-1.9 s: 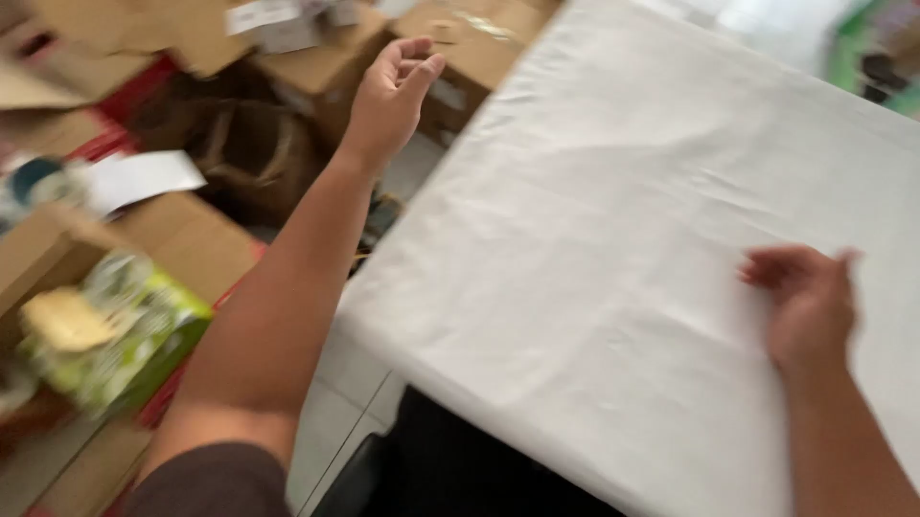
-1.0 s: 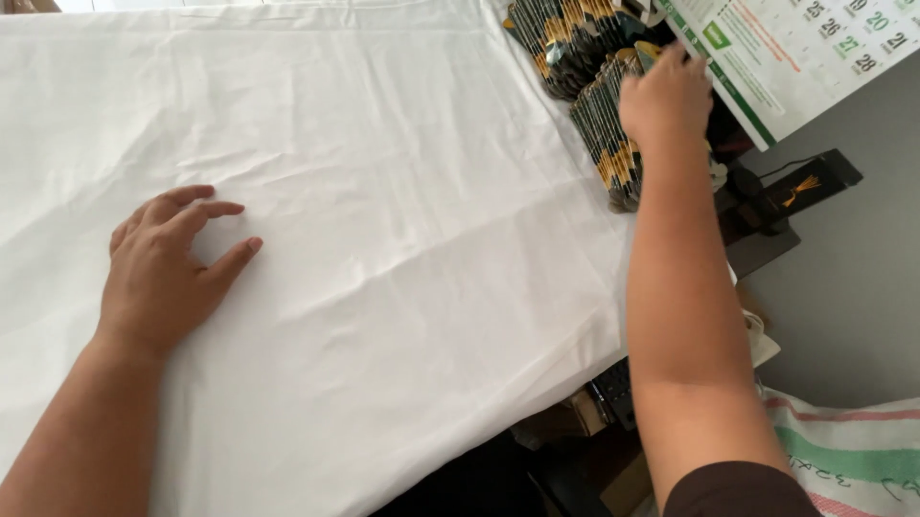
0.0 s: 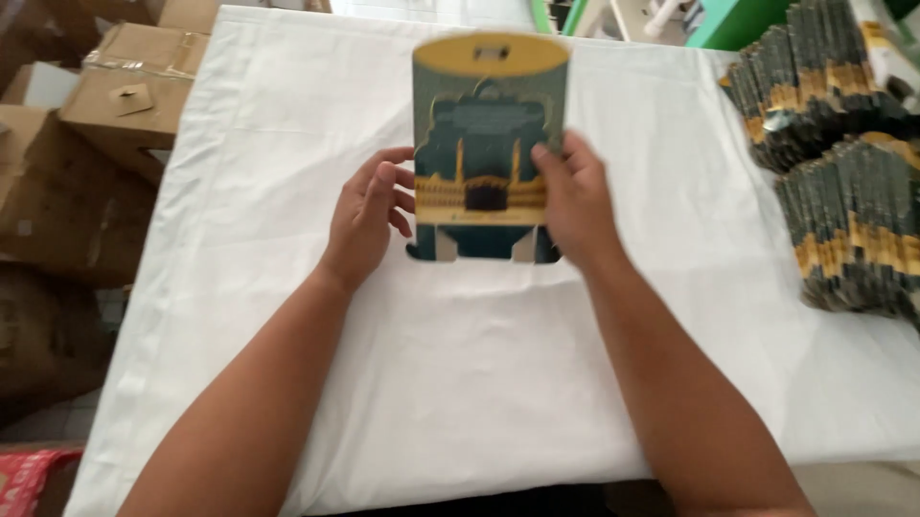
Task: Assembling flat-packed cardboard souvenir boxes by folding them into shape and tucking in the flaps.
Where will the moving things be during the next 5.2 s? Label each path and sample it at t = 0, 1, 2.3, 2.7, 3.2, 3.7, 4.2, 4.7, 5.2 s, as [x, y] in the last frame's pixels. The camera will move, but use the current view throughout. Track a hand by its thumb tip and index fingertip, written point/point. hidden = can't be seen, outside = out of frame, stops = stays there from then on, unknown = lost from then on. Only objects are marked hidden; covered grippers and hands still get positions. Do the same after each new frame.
green and gold cardboard souvenir box: [486, 151] [461, 151] [482, 186] [479, 188] [492, 206] [486, 209] [482, 214] [476, 219] [484, 224]
left hand: [387, 162]/[421, 153] [394, 162]/[422, 152] [461, 220]/[421, 128] [498, 260]/[427, 123] [498, 265]/[444, 144] [442, 200]/[455, 188] [423, 198]/[446, 197] [468, 245]/[490, 201] [485, 282]/[496, 236]
right hand: [539, 146]/[528, 140] [497, 189]/[496, 179] [482, 225]/[533, 139] [474, 273]/[499, 169] [511, 215]/[510, 168] [520, 215]/[485, 199] [523, 210]/[549, 198] [500, 273]/[549, 224] [502, 301]/[522, 232]

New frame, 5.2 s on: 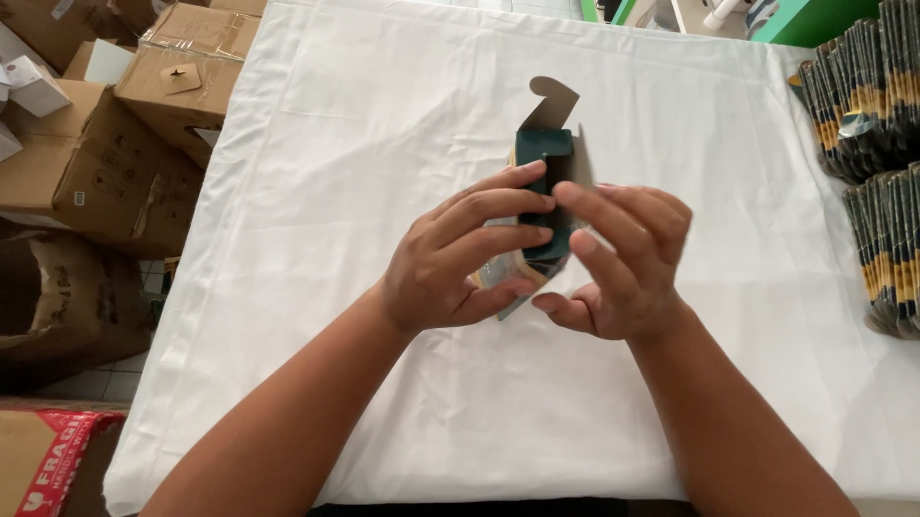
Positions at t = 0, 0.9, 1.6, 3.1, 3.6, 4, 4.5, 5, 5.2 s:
green and gold cardboard souvenir box: [532, 223] [534, 218] [526, 192] [537, 218] [525, 213] [537, 199] [545, 182] [548, 199] [545, 203]
left hand: [532, 285]/[546, 237] [501, 246]/[511, 248] [492, 216]/[470, 154] [512, 255]/[531, 236] [525, 255]/[536, 248] [556, 285]/[519, 212] [499, 210]/[507, 198] [516, 221]/[524, 197] [517, 223]/[526, 196]
right hand: [545, 305]/[576, 234] [556, 245]/[530, 241] [584, 195]/[588, 173] [586, 256]/[569, 231] [547, 265]/[552, 236] [572, 291]/[548, 237] [552, 218]/[564, 199] [563, 204]/[567, 204] [565, 200]/[563, 205]

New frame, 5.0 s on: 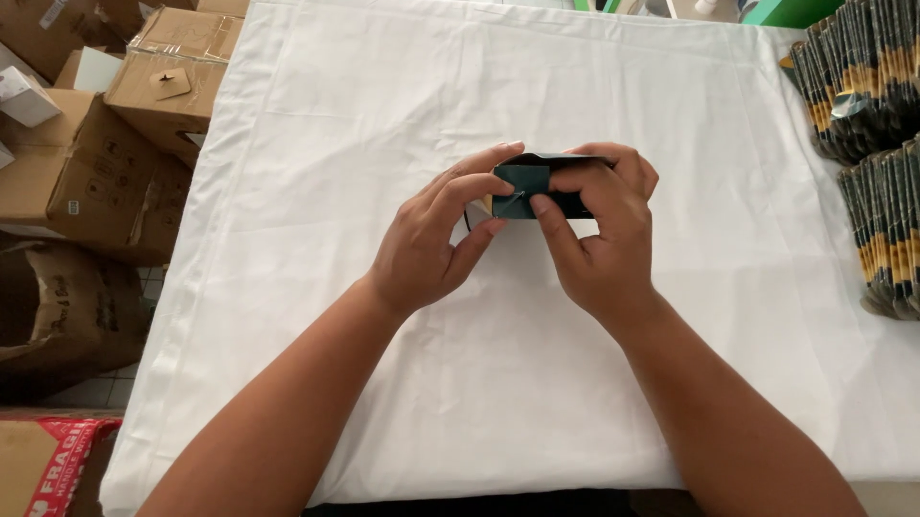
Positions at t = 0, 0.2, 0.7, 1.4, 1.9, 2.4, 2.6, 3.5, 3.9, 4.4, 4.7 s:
green and gold cardboard souvenir box: [529, 191] [527, 195] [528, 195] [510, 191] [505, 177] [505, 191] [501, 191] [503, 198] [497, 193] [516, 172] [516, 175]
left hand: [497, 214]/[503, 190] [498, 216]/[506, 189] [497, 217]/[509, 195] [482, 202]/[502, 157] [450, 195]/[486, 144] [473, 206]/[500, 158] [497, 216]/[506, 187] [509, 222]/[500, 214] [516, 209]/[504, 169] [471, 198]/[457, 170] [464, 196]/[453, 170]
right hand: [544, 196]/[549, 196] [547, 192]/[546, 197] [548, 200]/[545, 218] [536, 210]/[519, 180] [574, 175]/[568, 166] [539, 200]/[531, 168] [532, 200]/[545, 190] [514, 239]/[533, 199] [530, 217]/[544, 190] [554, 193]/[582, 168] [559, 201]/[578, 172]

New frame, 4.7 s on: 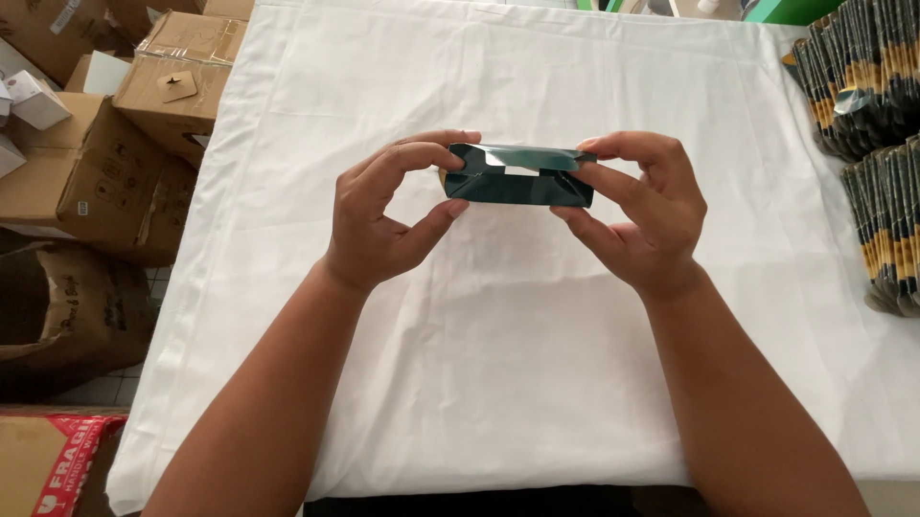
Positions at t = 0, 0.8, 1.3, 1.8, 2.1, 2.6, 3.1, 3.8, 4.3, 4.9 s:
green and gold cardboard souvenir box: [516, 172] [508, 183] [535, 234] [511, 191] [530, 214] [530, 212] [526, 211] [522, 173] [518, 195] [509, 174]
left hand: [464, 193]/[453, 168] [532, 259]/[494, 189] [522, 299]/[520, 243] [527, 262]/[500, 184] [531, 267]/[512, 225] [528, 266]/[509, 229] [537, 262]/[516, 229] [499, 199]/[478, 138] [486, 224]/[482, 182] [494, 196]/[489, 133]
right hand: [559, 199]/[578, 169] [499, 297]/[532, 207] [554, 231]/[559, 175] [521, 248]/[546, 142] [547, 223]/[542, 171] [568, 187]/[578, 176] [553, 206]/[546, 185] [559, 202]/[607, 152] [571, 215]/[571, 191] [551, 245]/[590, 165]

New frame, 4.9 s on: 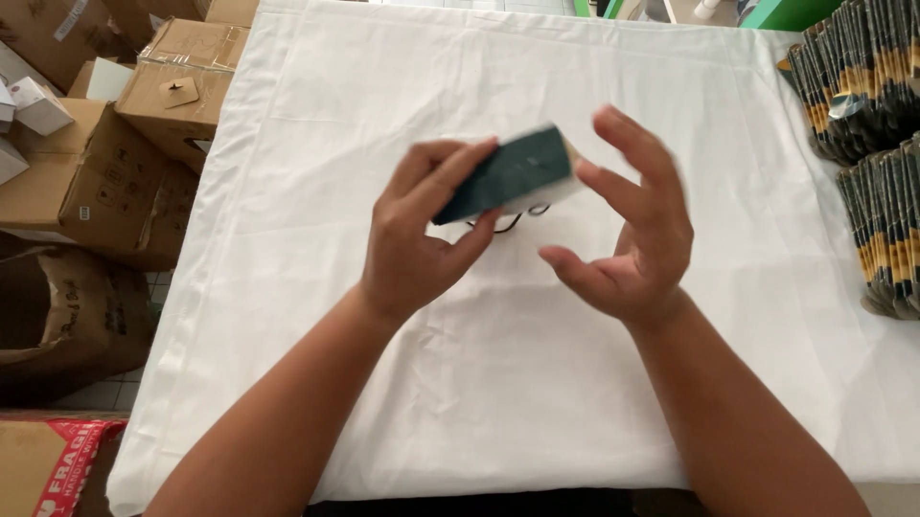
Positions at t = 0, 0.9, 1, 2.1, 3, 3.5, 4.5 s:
green and gold cardboard souvenir box: [506, 178] [520, 197] [512, 194] [510, 209] [521, 218] stops
left hand: [491, 200]/[486, 138] [556, 281]/[479, 133] [543, 259]/[464, 135] [534, 257]/[470, 157] [497, 213]/[483, 191] [499, 223]/[504, 200] [488, 210]/[484, 219]
right hand: [547, 248]/[585, 170] [571, 207]/[550, 143] [597, 213]/[541, 142] [562, 185]/[548, 173] [563, 214]/[580, 183] [532, 236]/[517, 206] [565, 218]/[573, 207]

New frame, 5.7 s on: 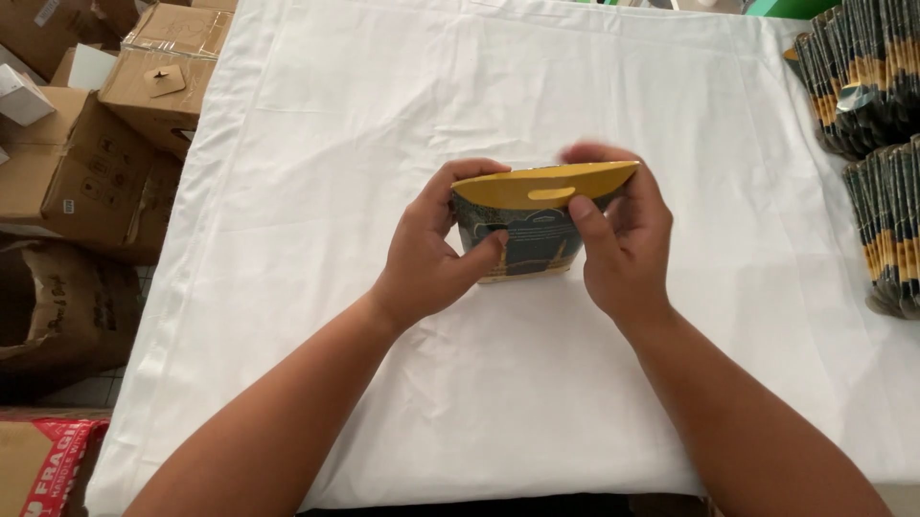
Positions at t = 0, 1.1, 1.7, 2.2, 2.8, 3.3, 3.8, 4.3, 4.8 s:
green and gold cardboard souvenir box: [532, 221] [507, 234] [509, 233] [514, 235] [506, 236] [521, 227] [496, 174] [504, 170] [512, 175]
left hand: [503, 236]/[497, 169] [475, 197]/[433, 168] [502, 216]/[503, 207] [506, 233]/[489, 213] [504, 229]/[494, 199] [494, 231]/[504, 185] [463, 171]/[418, 93] [523, 223]/[481, 134] [468, 185]/[477, 164]
right hand: [579, 197]/[586, 143] [519, 254]/[521, 217] [534, 230]/[528, 202] [558, 225]/[574, 210] [529, 197]/[545, 206] [556, 91]/[559, 45] [573, 188]/[584, 124] [517, 224]/[529, 184] [556, 179]/[536, 175]

